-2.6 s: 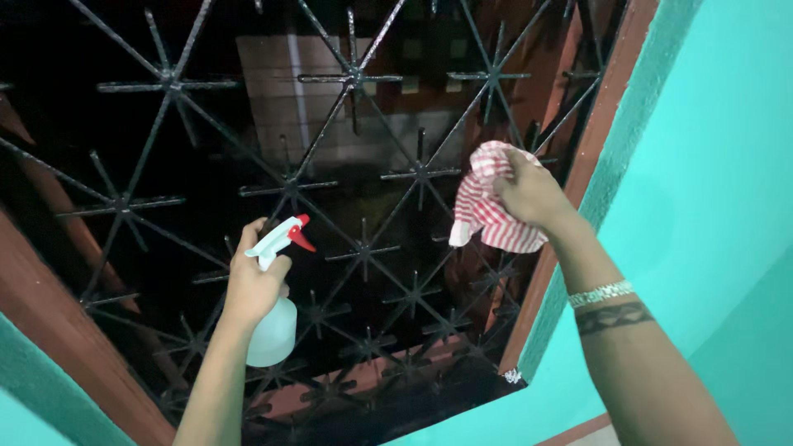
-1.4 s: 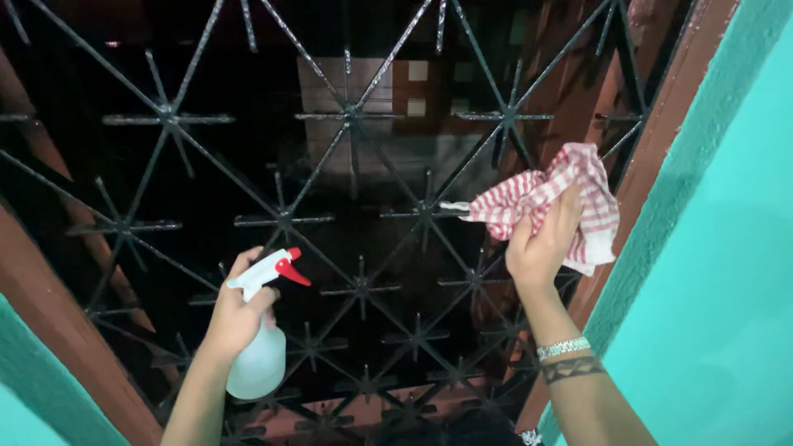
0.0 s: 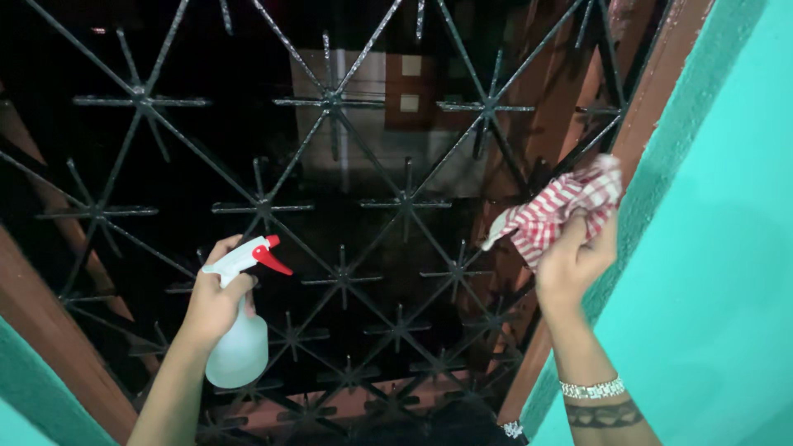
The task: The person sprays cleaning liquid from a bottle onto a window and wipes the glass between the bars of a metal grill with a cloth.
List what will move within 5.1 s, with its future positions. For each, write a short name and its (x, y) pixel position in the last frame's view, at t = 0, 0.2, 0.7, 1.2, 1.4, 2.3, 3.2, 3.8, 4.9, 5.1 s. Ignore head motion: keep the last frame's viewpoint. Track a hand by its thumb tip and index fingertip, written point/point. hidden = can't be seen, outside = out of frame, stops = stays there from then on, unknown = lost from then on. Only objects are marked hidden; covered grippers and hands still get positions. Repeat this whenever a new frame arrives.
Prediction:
red and white striped cloth: (558, 211) (538, 199) (511, 229) (484, 78) (482, 114) (487, 112) (490, 111) (485, 101) (470, 151) (487, 169)
right hand: (574, 218)/(577, 202) (517, 203)/(557, 175) (514, 238)/(537, 207) (451, 84)/(490, 28) (453, 127)/(485, 70) (444, 116)/(486, 53) (474, 102)/(522, 64) (452, 91)/(505, 26) (457, 147)/(511, 105) (504, 165)/(517, 141)

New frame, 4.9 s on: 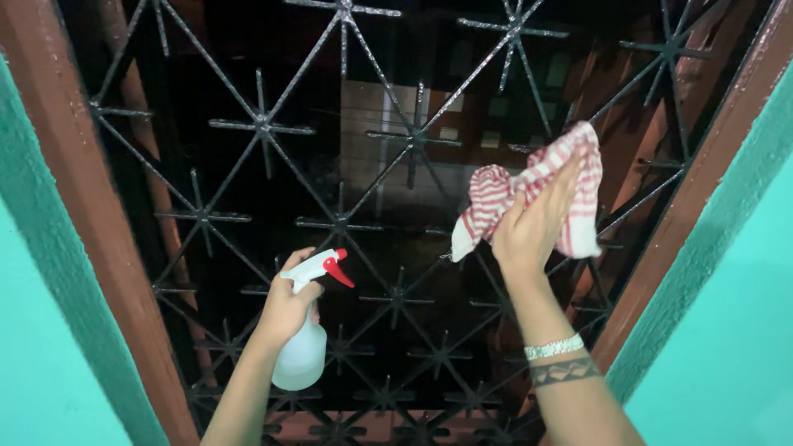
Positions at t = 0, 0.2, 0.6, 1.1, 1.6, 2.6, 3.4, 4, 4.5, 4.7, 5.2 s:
white spray bottle with red nozzle: (302, 334) (304, 334) (298, 334) (296, 331) (294, 333) (298, 328) (297, 331) (300, 317) (309, 277) (311, 283) (321, 279)
red and white striped cloth: (533, 196) (546, 214) (678, 127) (655, 139) (645, 139) (654, 166) (653, 158) (648, 155) (657, 159) (655, 160) (653, 164)
left hand: (316, 289)/(319, 252) (319, 289)/(320, 253) (310, 290)/(310, 252) (305, 289)/(311, 254) (302, 288)/(306, 253) (308, 286)/(312, 252) (305, 287)/(310, 252) (291, 251)/(281, 214) (333, 209)/(283, 168) (336, 206)/(280, 182) (329, 205)/(304, 199)
right hand: (520, 191)/(577, 158) (563, 212)/(576, 191) (703, 95)/(728, 69) (685, 83)/(658, 90) (672, 69)/(659, 85) (652, 123)/(670, 118) (662, 119)/(674, 116) (685, 82)/(678, 89) (676, 93)/(698, 83) (677, 82)/(683, 93) (672, 102)/(685, 98)

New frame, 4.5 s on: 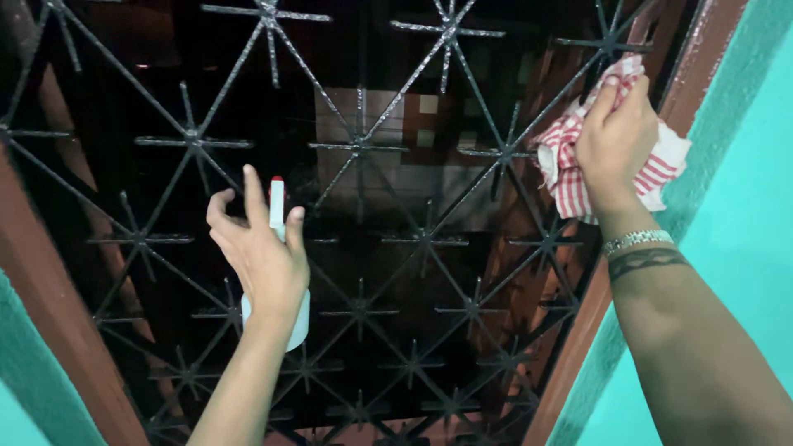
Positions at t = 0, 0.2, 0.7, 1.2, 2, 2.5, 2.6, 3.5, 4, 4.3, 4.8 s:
white spray bottle with red nozzle: (280, 282) (283, 290) (294, 287) (295, 291) (296, 284) stops
red and white striped cloth: (605, 146) (603, 148) (601, 151) (602, 153) (601, 152) (598, 164) (601, 158) (679, 85) (666, 147) (675, 140) (705, 69)
left hand: (300, 214)/(246, 175) (303, 211)/(246, 191) (298, 211)/(272, 208) (304, 215)/(279, 214) (302, 211)/(273, 212) stops
right hand: (613, 84)/(632, 74) (614, 74)/(621, 85) (611, 92)/(623, 89) (606, 91)/(622, 82) (635, 68)/(626, 82) (649, 119)/(647, 117) (671, 114)/(663, 113) (670, 58)/(686, 23) (651, 142)/(652, 114) (671, 124)/(658, 84) (703, 21)/outside

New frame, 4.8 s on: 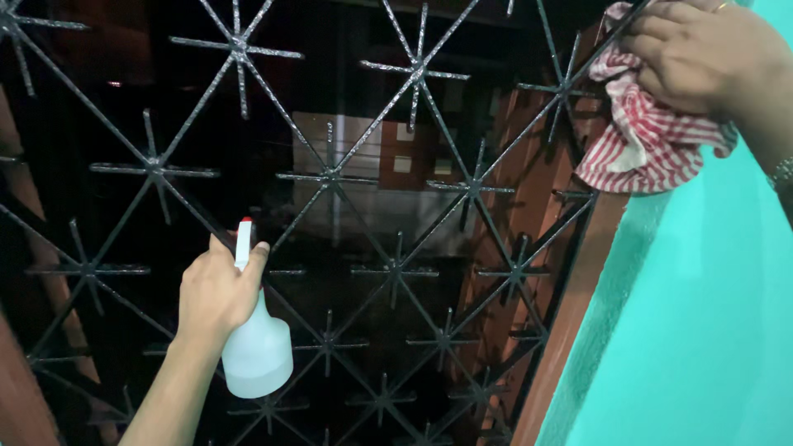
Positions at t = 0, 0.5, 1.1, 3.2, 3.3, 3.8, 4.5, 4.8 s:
red and white striped cloth: (648, 111) (644, 149) (605, 215) (538, 52) (507, 79) (520, 113) (635, 101) (628, 116)
right hand: (642, 69)/(635, 38) (623, 142)/(616, 101) (592, 186)/(595, 166) outside outside (583, 36)/(580, 22) (610, 35)/(604, 21) (602, 64)/(594, 51)

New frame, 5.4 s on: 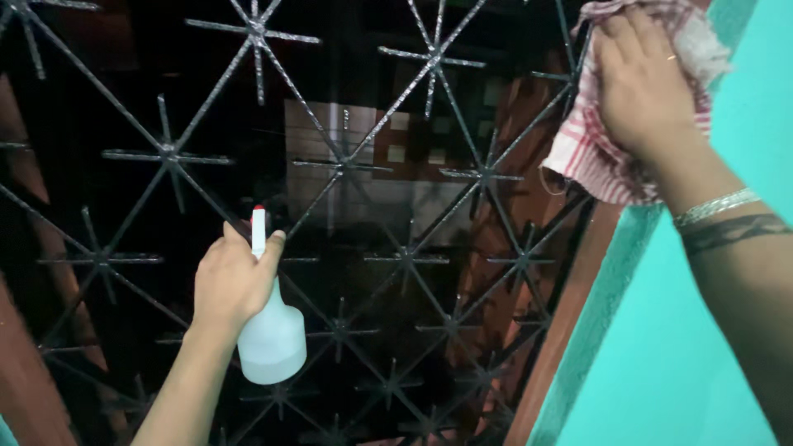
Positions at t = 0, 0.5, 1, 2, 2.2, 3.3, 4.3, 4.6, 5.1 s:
red and white striped cloth: (626, 105) (655, 99) (623, 120) (545, 102) (548, 136) (562, 75) (546, 85) (551, 107) (557, 106)
right hand: (610, 71)/(604, 43) (638, 47)/(624, 28) (674, 41)/(672, 20) (536, 107)/(555, 61) (543, 149)/(547, 112) (594, 35)/(601, 33) (534, 73)/(555, 33) (559, 130)/(547, 86) (557, 70)/(586, 37)

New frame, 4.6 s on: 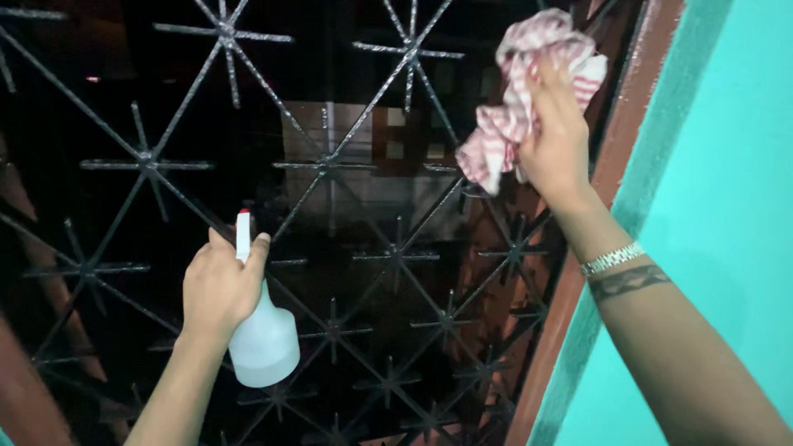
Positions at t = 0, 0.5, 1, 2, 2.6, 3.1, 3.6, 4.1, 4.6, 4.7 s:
red and white striped cloth: (530, 97) (537, 96) (540, 119) (545, 154) (539, 149) (542, 169) (537, 164) (578, 163) (511, 75) (506, 74)
right hand: (540, 119)/(525, 76) (535, 59)/(563, 24) (550, 131)/(550, 86) (557, 136)/(571, 120) (566, 118)/(567, 110) (555, 159)/(568, 136) (558, 125)/(572, 113) (634, 127)/(632, 114) (534, 54)/outside (509, 67)/(541, 3)

